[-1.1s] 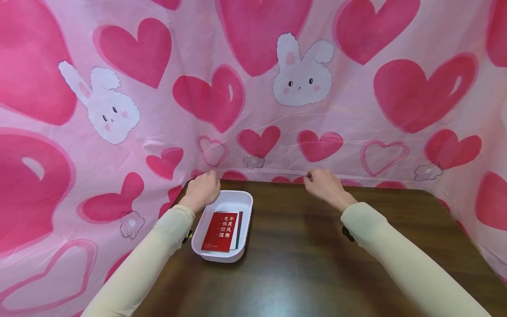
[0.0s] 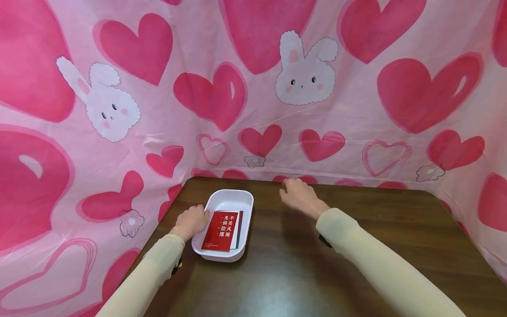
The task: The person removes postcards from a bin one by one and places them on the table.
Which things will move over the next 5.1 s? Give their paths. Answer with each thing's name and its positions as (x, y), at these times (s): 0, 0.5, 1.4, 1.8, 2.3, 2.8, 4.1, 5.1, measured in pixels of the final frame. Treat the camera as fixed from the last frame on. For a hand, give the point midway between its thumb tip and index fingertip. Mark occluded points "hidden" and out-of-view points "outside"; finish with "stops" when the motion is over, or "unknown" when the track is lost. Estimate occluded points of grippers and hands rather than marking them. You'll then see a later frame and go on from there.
right hand: (282, 191) (275, 196) (253, 204) (244, 210) (232, 223) (223, 235) (223, 237) (224, 232)

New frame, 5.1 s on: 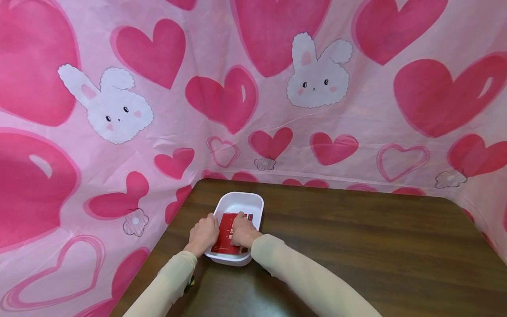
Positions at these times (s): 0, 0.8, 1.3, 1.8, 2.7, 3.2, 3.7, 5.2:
red postcard with white text: (227, 233) (228, 230) (228, 228) (228, 228) (233, 225) (239, 220) (244, 217) (279, 207)
right hand: (234, 235) (236, 226) (235, 225) (235, 223) (240, 223) (247, 217) (253, 212) (291, 206)

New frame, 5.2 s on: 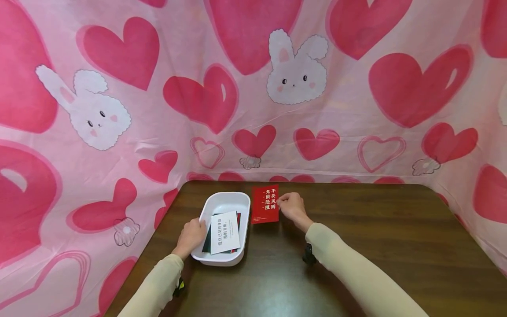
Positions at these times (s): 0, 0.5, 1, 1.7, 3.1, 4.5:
red postcard with white text: (265, 204) (275, 208) stops
right hand: (278, 203) (287, 207) (289, 209) (289, 211) (290, 213) (282, 227)

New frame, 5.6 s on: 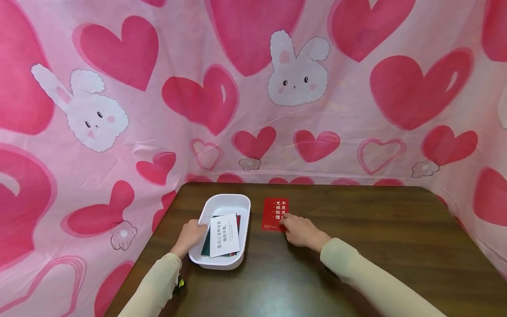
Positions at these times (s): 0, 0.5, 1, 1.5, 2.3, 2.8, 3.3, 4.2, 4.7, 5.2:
right hand: (283, 232) (282, 231) (281, 230) (281, 229) (281, 227) (277, 217) (269, 206) (247, 192) (231, 191) (222, 193)

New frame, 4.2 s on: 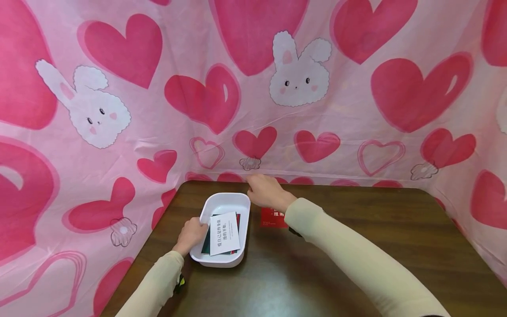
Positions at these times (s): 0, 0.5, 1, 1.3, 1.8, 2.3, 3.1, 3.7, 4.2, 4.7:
right hand: (248, 191) (231, 190) (223, 192) (225, 203) (220, 215) (222, 224) (228, 224) (224, 223) (220, 214) (221, 217)

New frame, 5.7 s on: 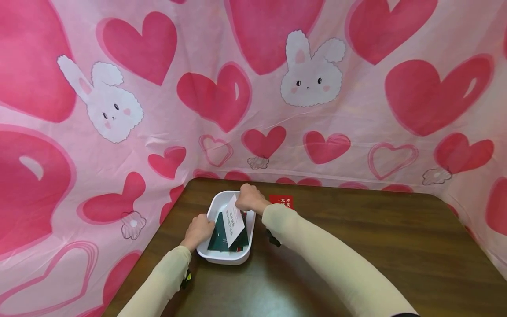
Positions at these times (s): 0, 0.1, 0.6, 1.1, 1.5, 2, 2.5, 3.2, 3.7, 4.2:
white postcard with dark text: (233, 222) (234, 220) (239, 215) (245, 208) (252, 204) (260, 199) (270, 195) (283, 197) (290, 202) (295, 208)
right hand: (238, 207) (240, 206) (243, 203) (250, 196) (259, 194) (269, 189) (279, 185) (294, 189) (302, 195) (307, 202)

